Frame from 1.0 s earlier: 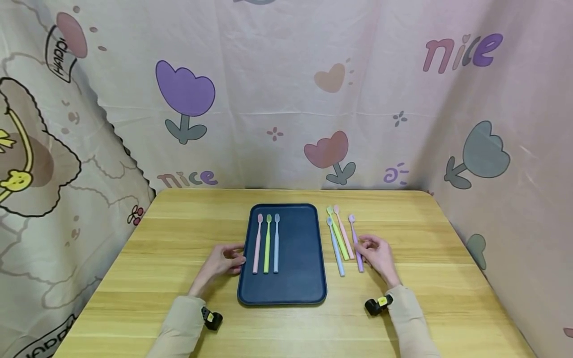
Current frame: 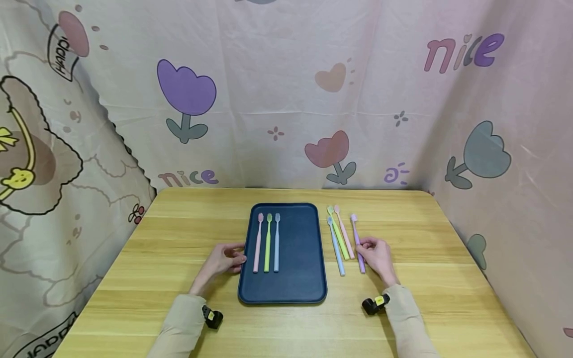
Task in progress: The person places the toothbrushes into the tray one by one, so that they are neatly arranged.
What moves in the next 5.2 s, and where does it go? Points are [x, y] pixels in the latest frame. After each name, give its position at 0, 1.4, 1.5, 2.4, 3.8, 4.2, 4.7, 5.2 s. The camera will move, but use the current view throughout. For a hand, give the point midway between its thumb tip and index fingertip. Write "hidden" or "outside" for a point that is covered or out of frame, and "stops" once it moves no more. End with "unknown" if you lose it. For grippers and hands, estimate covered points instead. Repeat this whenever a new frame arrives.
purple toothbrush: [358, 244] [360, 242] [359, 241] [333, 242] [305, 242] [299, 242] [294, 242] [290, 243]
right hand: [354, 248] [354, 247] [354, 246] [327, 248] [297, 251] [292, 249] [287, 250] [283, 249]

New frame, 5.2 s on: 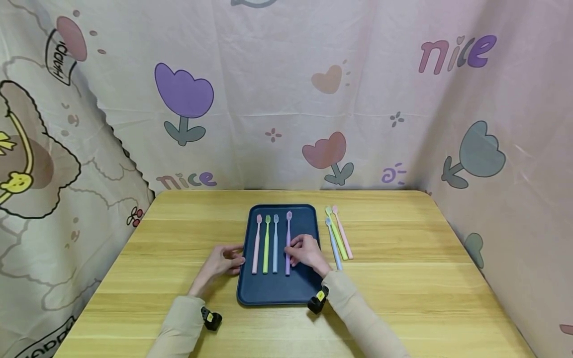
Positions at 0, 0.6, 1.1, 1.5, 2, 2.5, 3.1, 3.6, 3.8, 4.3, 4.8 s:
right hand: [281, 250] [279, 251] [280, 251] [278, 251] [276, 250] [292, 244] [341, 236] [340, 243] [340, 246] stops

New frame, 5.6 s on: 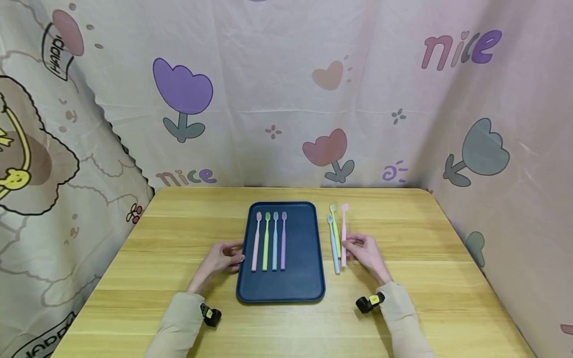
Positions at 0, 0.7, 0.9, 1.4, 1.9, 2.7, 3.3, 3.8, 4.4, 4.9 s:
pink toothbrush: [345, 235] [323, 240] [317, 241] [304, 242] [297, 242] stops
right hand: [338, 244] [317, 249] [311, 250] [297, 249] [290, 250] [288, 249] [287, 250] [286, 249] [310, 238] [337, 236]

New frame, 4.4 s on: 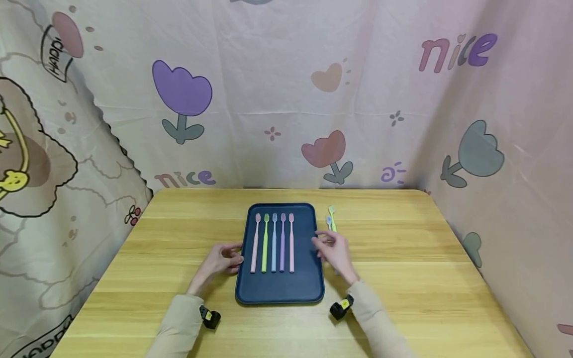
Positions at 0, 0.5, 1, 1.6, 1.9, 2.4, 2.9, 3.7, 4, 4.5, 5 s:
lime green toothbrush: [335, 230] [335, 230] [336, 233] [341, 243] [340, 244] [342, 243] [343, 241] [319, 241] [312, 243] [305, 242] [301, 243]
right hand: [309, 239] [336, 237] [333, 238] [335, 249] [336, 251] [337, 251] [337, 248] [313, 248] [306, 249] [299, 249] [295, 248]

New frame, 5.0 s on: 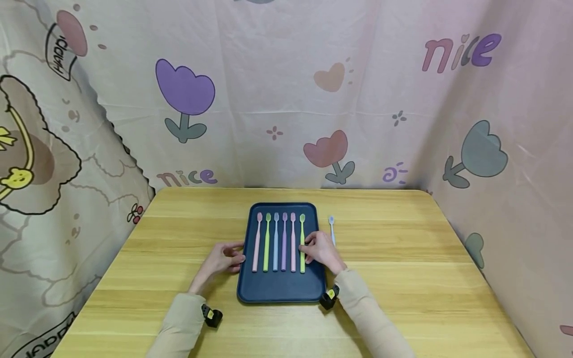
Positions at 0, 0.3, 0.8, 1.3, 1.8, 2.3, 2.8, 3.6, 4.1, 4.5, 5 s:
light blue toothbrush: [334, 240] [334, 240] [334, 240] [334, 240] [334, 245] [335, 245] [336, 245] [335, 244] [324, 242] [318, 243] [315, 243]
right hand: [296, 248] [296, 247] [296, 249] [297, 247] [330, 242] [330, 247] [331, 248] [328, 246] [317, 245] [311, 246] [308, 247]

